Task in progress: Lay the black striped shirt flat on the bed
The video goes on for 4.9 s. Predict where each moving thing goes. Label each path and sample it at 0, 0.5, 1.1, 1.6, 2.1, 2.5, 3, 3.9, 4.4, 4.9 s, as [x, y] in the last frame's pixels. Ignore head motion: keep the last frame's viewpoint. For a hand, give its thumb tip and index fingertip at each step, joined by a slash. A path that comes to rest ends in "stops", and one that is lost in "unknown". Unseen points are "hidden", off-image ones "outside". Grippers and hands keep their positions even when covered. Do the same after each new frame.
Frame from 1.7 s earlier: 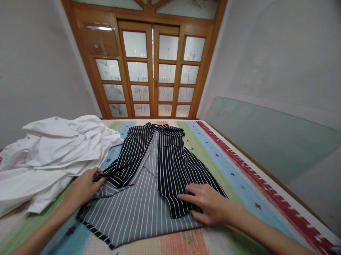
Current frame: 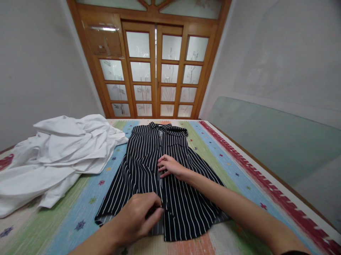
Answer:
left hand: [159, 208]/[159, 213] [162, 232]/[161, 230] [170, 237]/[162, 228] [112, 212]/[116, 209] [101, 223]/[100, 228] [91, 216]/[95, 200] [105, 207]/[97, 194] [105, 206]/[99, 187] [110, 229]/[115, 214] [155, 214]/[155, 213]
right hand: [159, 164]/[158, 162] [158, 153]/[158, 150] [163, 146]/[161, 145] [159, 157]/[161, 149] [166, 152]/[164, 147] [179, 164]/[178, 157] [220, 204]/[216, 192] [238, 194]/[237, 190] [223, 202]/[215, 190] [183, 189]/[177, 182]

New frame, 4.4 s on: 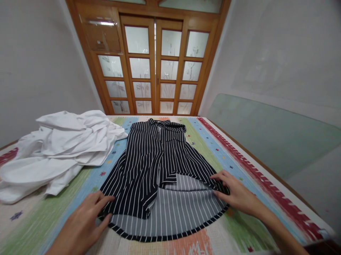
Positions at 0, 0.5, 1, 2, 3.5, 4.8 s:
left hand: [111, 213]/[116, 201] [152, 200]/[152, 200] [157, 184]/[152, 191] [165, 237]/[163, 239] [110, 186]/[103, 193] [161, 149]/[158, 150]
right hand: [216, 191]/[209, 181] [179, 180]/[174, 173] [177, 218]/[180, 221] [182, 228]/[178, 219] [168, 190]/[165, 187] [177, 175]/[174, 161]

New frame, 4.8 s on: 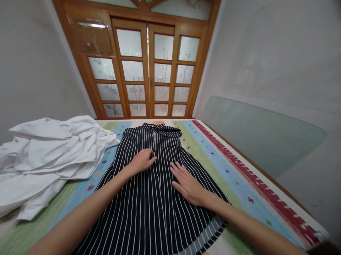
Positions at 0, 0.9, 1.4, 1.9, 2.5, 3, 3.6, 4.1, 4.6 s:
black striped shirt: [156, 183] [156, 180] [154, 173] [154, 169] [154, 169] [154, 170] [154, 172] [154, 175] [152, 171]
left hand: [156, 157]/[153, 157] [156, 152]/[158, 153] [158, 153]/[158, 154] [157, 153]/[157, 151] [154, 153]/[157, 153] [156, 152]/[160, 152] [158, 153]/[161, 149] [160, 153]/[158, 145] [161, 154]/[157, 145]
right hand: [174, 184]/[169, 169] [211, 173]/[203, 173] [164, 136]/[162, 136] [156, 130]/[156, 130] [153, 129]/[153, 130] [158, 125]/[158, 126] [165, 124]/[164, 125] [179, 137]/[183, 138] unknown

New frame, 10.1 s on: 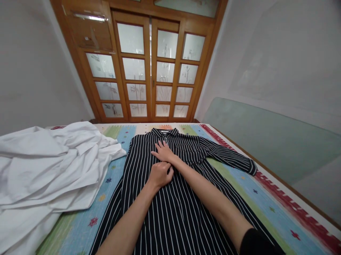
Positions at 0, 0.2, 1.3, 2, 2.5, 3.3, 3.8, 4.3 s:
left hand: [171, 167]/[171, 170] [169, 165]/[169, 168] [137, 141]/[140, 139] [142, 131]/[137, 135] [144, 149]/[151, 145] [121, 136]/[118, 128] [121, 121]/[116, 125] unknown
right hand: [150, 152]/[154, 144] [157, 151]/[159, 145] [162, 153]/[161, 147] stops

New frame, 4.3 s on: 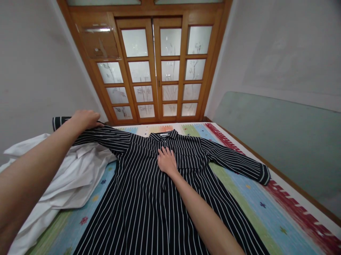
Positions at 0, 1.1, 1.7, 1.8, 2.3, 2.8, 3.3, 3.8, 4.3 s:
right hand: [159, 156]/[158, 149] [158, 156]/[158, 150] [156, 159]/[157, 152] [156, 160]/[158, 152] [155, 164]/[157, 155] [155, 165]/[157, 156] [166, 144]/[162, 145] [168, 140]/[164, 139] [167, 141]/[167, 142]

